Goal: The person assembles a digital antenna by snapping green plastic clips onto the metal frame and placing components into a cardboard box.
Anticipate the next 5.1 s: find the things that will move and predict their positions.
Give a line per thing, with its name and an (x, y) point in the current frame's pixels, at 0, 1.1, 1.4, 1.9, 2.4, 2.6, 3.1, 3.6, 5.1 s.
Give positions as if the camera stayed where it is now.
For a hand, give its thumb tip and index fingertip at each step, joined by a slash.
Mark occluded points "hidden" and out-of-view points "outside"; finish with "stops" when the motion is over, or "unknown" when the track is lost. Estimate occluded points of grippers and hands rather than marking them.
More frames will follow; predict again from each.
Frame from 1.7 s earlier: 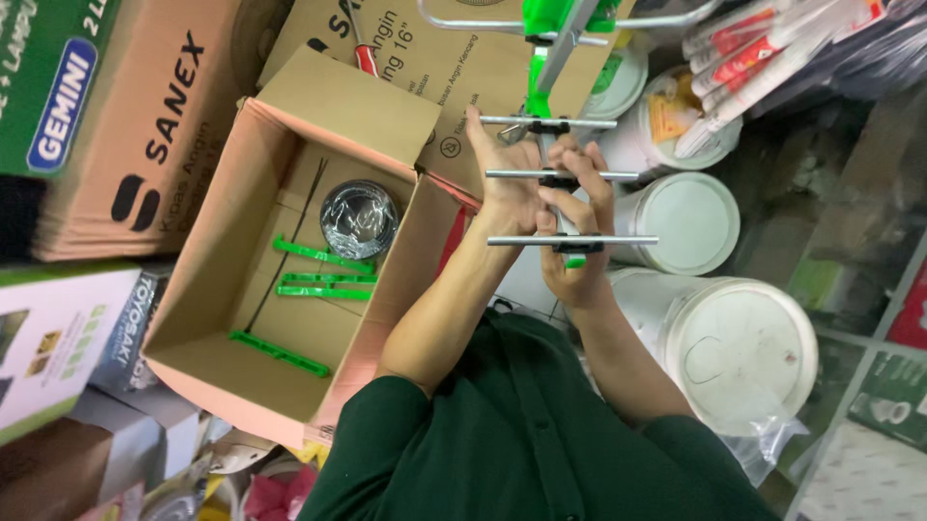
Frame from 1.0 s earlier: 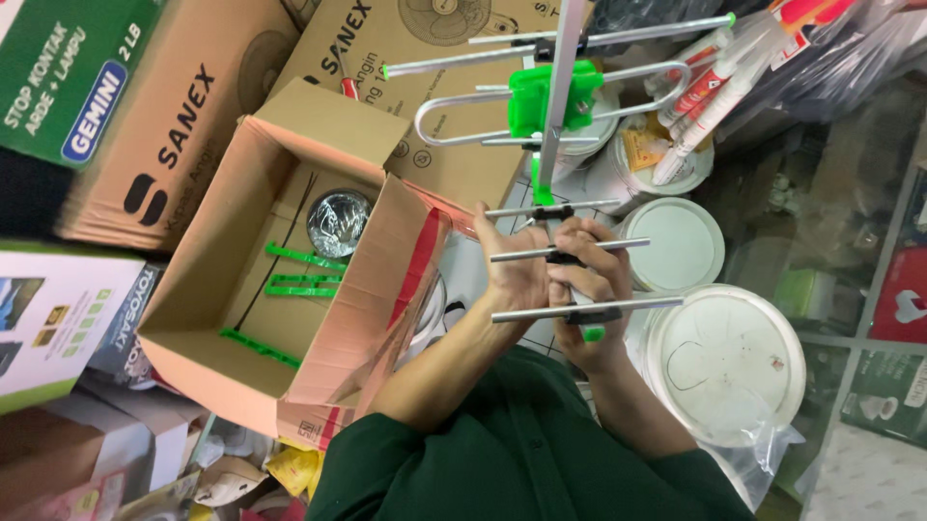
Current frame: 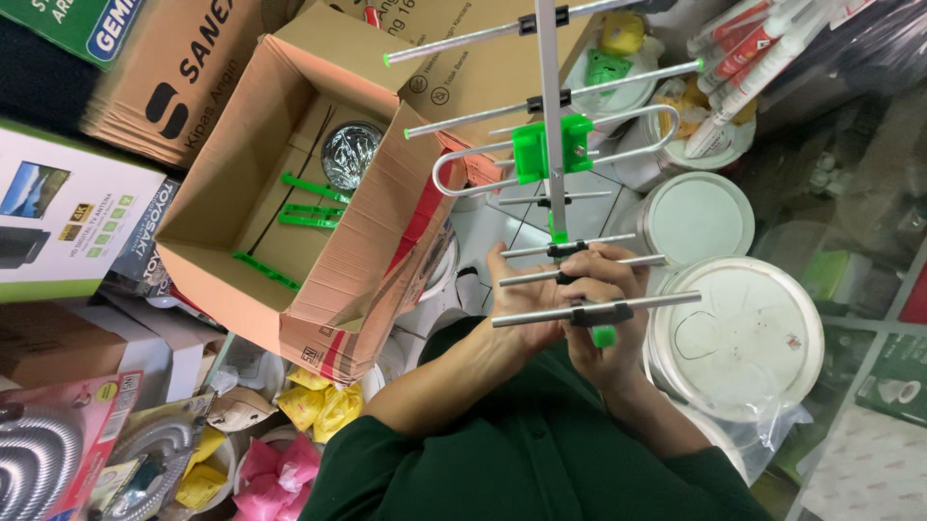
metal antenna with green fittings: (553, 149) (555, 219) (539, 223) (528, 220) (540, 189) (535, 178) stops
left hand: (494, 236)/(587, 248) (493, 287)/(577, 300) (480, 279)/(564, 294) (477, 261)/(550, 261) (482, 256)/(524, 263) (470, 248)/(497, 248) (500, 239)/(509, 224) (501, 251)/(509, 234) (213, 246)/(187, 215)
right hand: (555, 302)/(568, 287) (550, 341)/(558, 325) (541, 300)/(545, 292) (539, 258)/(538, 259) (539, 213)/(539, 212) (530, 187)/(529, 182) (524, 205)/(548, 162) (622, 236)/(607, 233) (319, 227)/(308, 209)

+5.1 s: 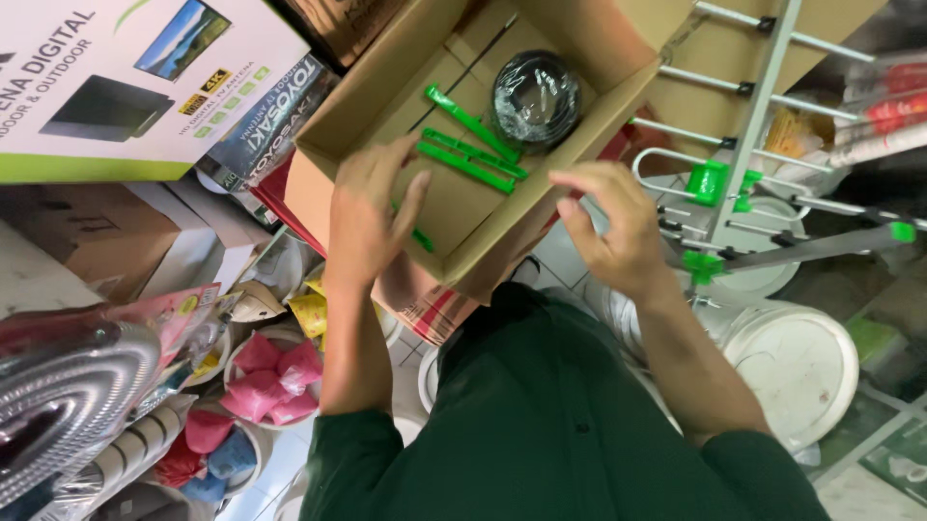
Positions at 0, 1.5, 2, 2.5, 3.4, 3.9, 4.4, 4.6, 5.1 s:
metal antenna with green fittings: (727, 188) (727, 188) (727, 188) (727, 188) (762, 208) (752, 211) stops
green plastic clip strip: (472, 123) (488, 59) (686, 281) (903, 280) (887, 251) (883, 256) (878, 245) stops
left hand: (423, 179)/(414, 135) (431, 129)/(423, 86) (610, 247)/(623, 229) (729, 252)/(722, 219) (798, 221)/(805, 182) (793, 220)/(796, 206) (789, 206)/(794, 195) stops
right hand: (564, 201)/(560, 178) (488, 112)/(502, 84) (703, 312)/(725, 265) outside/(916, 263) (905, 263)/(909, 237) (900, 268)/(913, 238) (892, 261)/(902, 232) (907, 265)/(904, 229) (901, 261)/(898, 233)

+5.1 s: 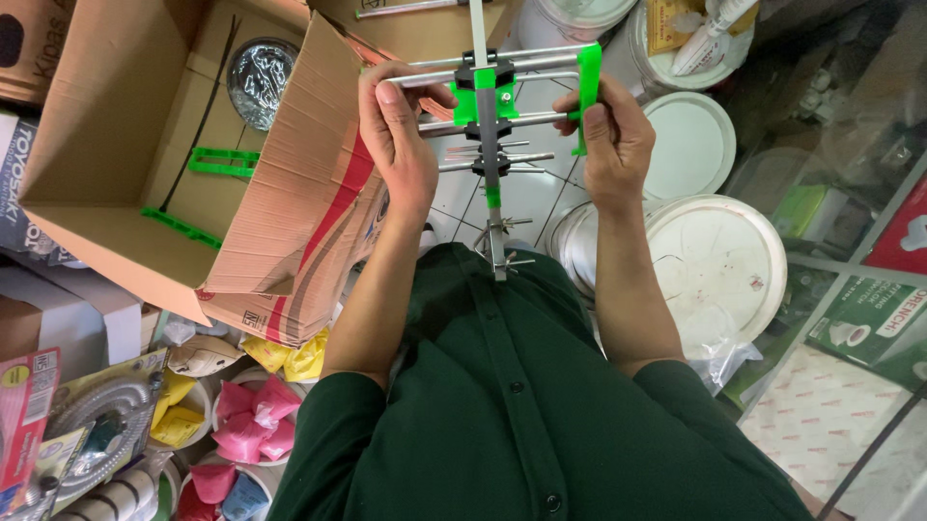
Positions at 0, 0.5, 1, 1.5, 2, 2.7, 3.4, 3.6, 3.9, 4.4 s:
left hand: (385, 90)/(418, 75) (386, 88)/(420, 76) (391, 89)/(420, 81) (392, 92)/(423, 83) (389, 91)/(421, 86) (388, 95)/(420, 90) (396, 93)/(428, 91) (396, 95)/(429, 92) (402, 96)/(429, 94) (513, 100)/(521, 42)
right hand: (593, 106)/(585, 76) (594, 104)/(588, 79) (588, 110)/(586, 81) (586, 114)/(585, 79) (583, 115)/(581, 81) (583, 112)/(588, 60) (602, 88)/(588, 62) (598, 85)/(584, 58) stops

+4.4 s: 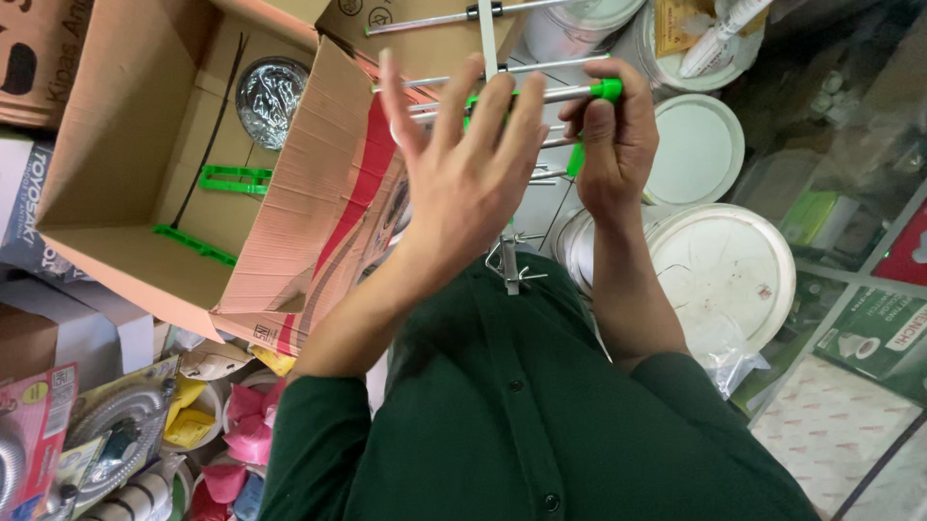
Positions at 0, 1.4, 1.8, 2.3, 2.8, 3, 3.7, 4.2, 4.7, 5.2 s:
left hand: (516, 126)/(524, 72) (541, 111)/(544, 92) (540, 169)/(517, 149) (524, 167)/(499, 139) (522, 164)/(500, 138) (523, 164)/(499, 141) (462, 185)/(464, 173) (469, 192)/(461, 174) (535, 192)/(508, 183) (532, 185)/(506, 179)
right hand: (599, 102)/(594, 74) (590, 118)/(587, 62) (591, 158)/(586, 121) (565, 166)/(580, 114) (562, 196)/(573, 142) (550, 199)/(570, 139) (674, 126)/(578, 109) (589, 142)/(550, 144) (592, 159)/(534, 166) (580, 159)/(539, 172)

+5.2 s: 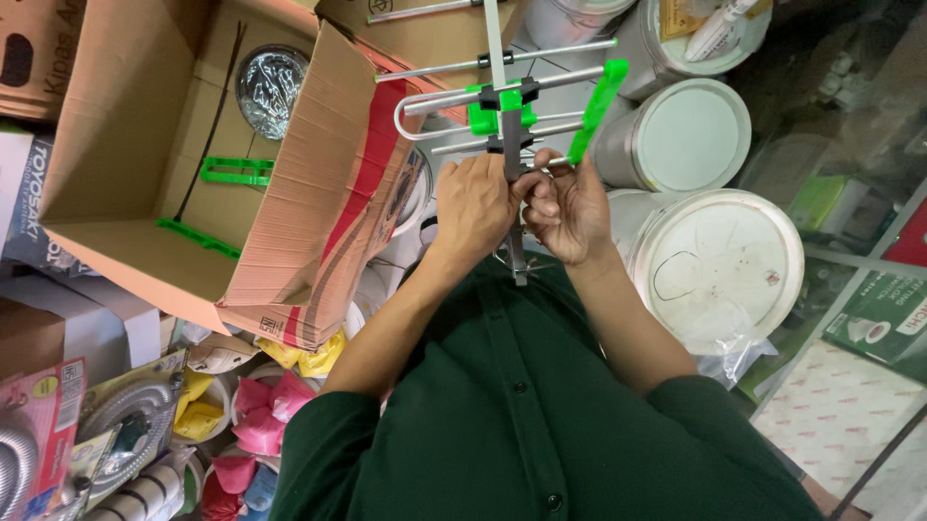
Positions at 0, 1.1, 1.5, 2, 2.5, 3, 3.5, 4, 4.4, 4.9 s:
metal antenna with green fittings: (501, 111) (503, 110) (502, 104) (508, 109) (496, 91) (492, 87) (493, 92) (498, 97) (496, 100) (496, 89)
green plastic clip strip: (597, 111) (600, 110) (599, 113) (604, 125) (596, 91) (585, 86) (587, 87) (590, 96) stops
left hand: (535, 175)/(508, 170) (537, 171)/(510, 177) (421, 150)/(424, 150) (421, 126)/(489, 117) (378, 51)/(466, 66) (384, 41)/(473, 59) (393, 41)/(484, 69) (384, 84)/(479, 80) (383, 84)/(483, 82) (366, 144)/(358, 123)
right hand: (584, 148)/(542, 162) (569, 145)/(588, 99) (658, 146)/(628, 70) (646, 88)/(552, 97) (644, 51)/(553, 94) (626, 43)/(539, 54) (626, 48)/(527, 67) (646, 68)/(541, 74) (634, 71)/(535, 81) (627, 142)/(627, 142)

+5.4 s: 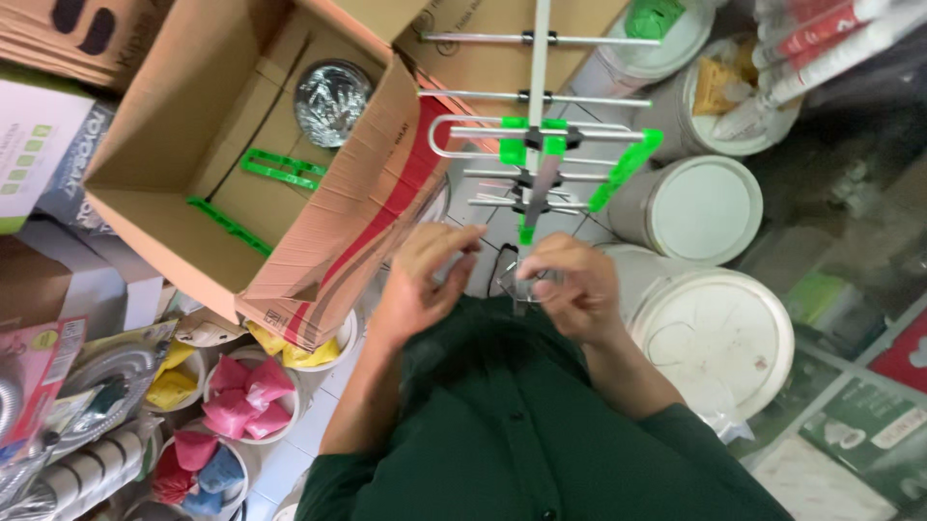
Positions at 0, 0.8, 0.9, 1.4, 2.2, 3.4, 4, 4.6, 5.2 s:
metal antenna with green fittings: (533, 142) (533, 142) (533, 142) (533, 142) (533, 142) (533, 142) (564, 143) stops
green plastic clip strip: (624, 171) (624, 171) (624, 171) (624, 171) (624, 171) (624, 171) (670, 163) stops
green plastic clip strip: (285, 162) (285, 162) (285, 162) (274, 143) (173, 137) (458, 215) (473, 160) (490, 148) (491, 153)
left hand: (470, 259)/(482, 227) (206, 196)/(196, 165) (188, 190)/(182, 149) (191, 181)/(178, 135) (151, 165)/(115, 125) (453, 212)/(454, 177) (470, 157)/(492, 156) (492, 145)/(511, 149) (487, 149)/(512, 155)
right hand: (536, 281)/(532, 264) (257, 189)/(233, 172) (248, 171)/(230, 162) (295, 137)/(309, 141) (199, 154)/(199, 142) (712, 192)/(714, 157) (689, 166)/(655, 136) (687, 162)/(650, 142) (685, 165)/(648, 147)

